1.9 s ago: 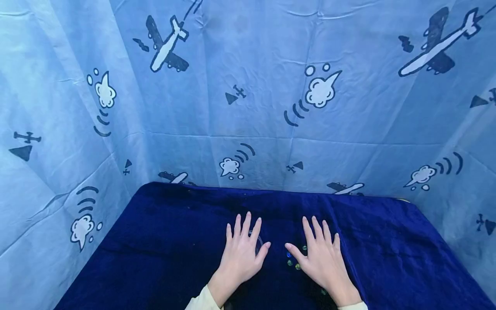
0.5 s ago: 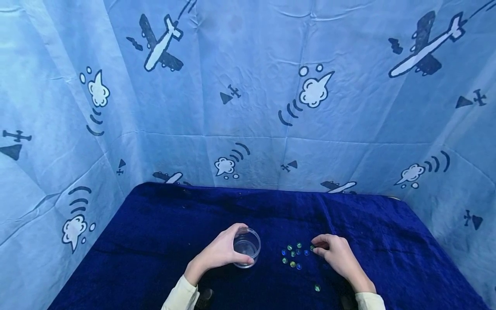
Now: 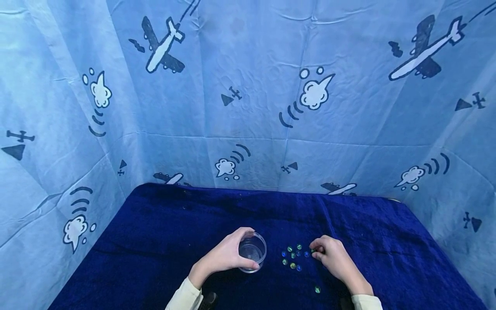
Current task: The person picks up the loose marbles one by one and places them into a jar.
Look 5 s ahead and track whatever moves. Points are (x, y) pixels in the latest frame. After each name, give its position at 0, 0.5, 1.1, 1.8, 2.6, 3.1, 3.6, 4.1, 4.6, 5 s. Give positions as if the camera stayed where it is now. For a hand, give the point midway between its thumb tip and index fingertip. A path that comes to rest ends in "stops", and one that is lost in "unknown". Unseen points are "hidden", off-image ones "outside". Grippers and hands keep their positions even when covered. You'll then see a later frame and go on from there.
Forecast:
clear round plastic jar: (252, 251) (252, 251) (253, 251) (253, 251) (258, 260) stops
green glass marble: (313, 251) (314, 251) (310, 236) (293, 235) (278, 248) (276, 252) (273, 254) (271, 256) stops
left hand: (267, 247) (267, 245) (268, 246) (269, 245) (273, 253) stops
right hand: (320, 252) (322, 249) (318, 235) (301, 234) (287, 247) (285, 250) (282, 253) (280, 255) stops

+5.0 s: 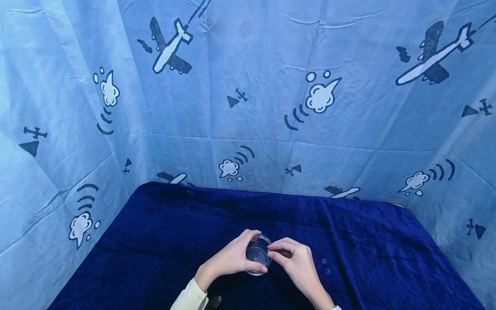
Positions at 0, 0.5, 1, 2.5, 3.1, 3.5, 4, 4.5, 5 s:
green glass marble: (268, 251) (268, 251) (268, 251) (267, 264) (268, 261) (269, 260) (266, 254) (267, 255) (270, 260)
blue glass marble: (308, 255) (308, 255) (308, 255) (308, 255) (308, 255) (308, 255) (309, 256) (306, 252) (302, 246)
right hand: (277, 250) (278, 252) (278, 251) (302, 240) (317, 245) (317, 254) (317, 258) (316, 254) (312, 248)

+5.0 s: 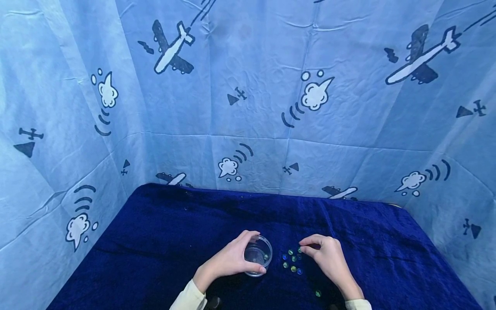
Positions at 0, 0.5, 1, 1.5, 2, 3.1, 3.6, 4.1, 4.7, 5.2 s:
blue glass marble: (300, 246) (291, 243) (278, 246) (270, 250) (265, 253) stops
right hand: (309, 245) (300, 242) (287, 245) (278, 249) (274, 252) (274, 252) (274, 252) (280, 245) (300, 234) (319, 232)

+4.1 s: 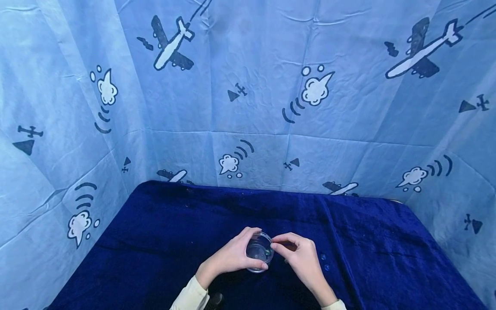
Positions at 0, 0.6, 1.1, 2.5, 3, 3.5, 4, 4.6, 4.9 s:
pale blue glass marble: (323, 257) (323, 257) (323, 257) (323, 257) (321, 253) (311, 238) (286, 240) (270, 246) (266, 249)
right hand: (281, 241) (301, 230) (320, 228) (330, 255) (329, 253) (320, 236) (295, 236) (279, 245) (275, 248)

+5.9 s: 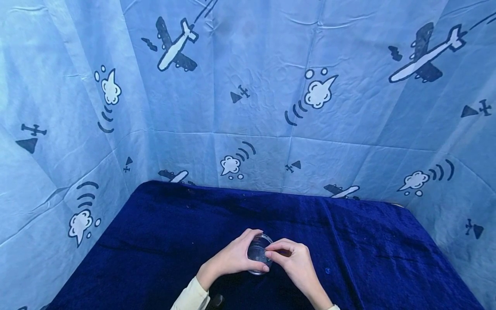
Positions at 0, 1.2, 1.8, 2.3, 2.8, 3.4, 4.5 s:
blue glass marble: (327, 270) (327, 270) (327, 270) (327, 270) (327, 270) (327, 270) (327, 260)
right hand: (275, 250) (292, 238) (313, 230) (326, 238) (334, 250) (337, 262) (335, 259)

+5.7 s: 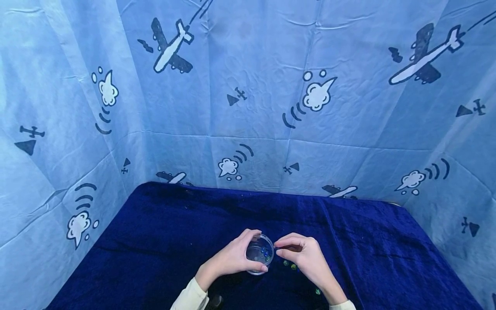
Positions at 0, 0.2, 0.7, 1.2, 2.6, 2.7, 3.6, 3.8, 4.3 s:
blue glass marble: (276, 249) (270, 251) (265, 254) (263, 253) (263, 252) (260, 248) stops
right hand: (284, 247) (280, 250) (272, 253) (272, 252) (272, 250) (273, 250) (295, 236) (301, 236) (307, 246)

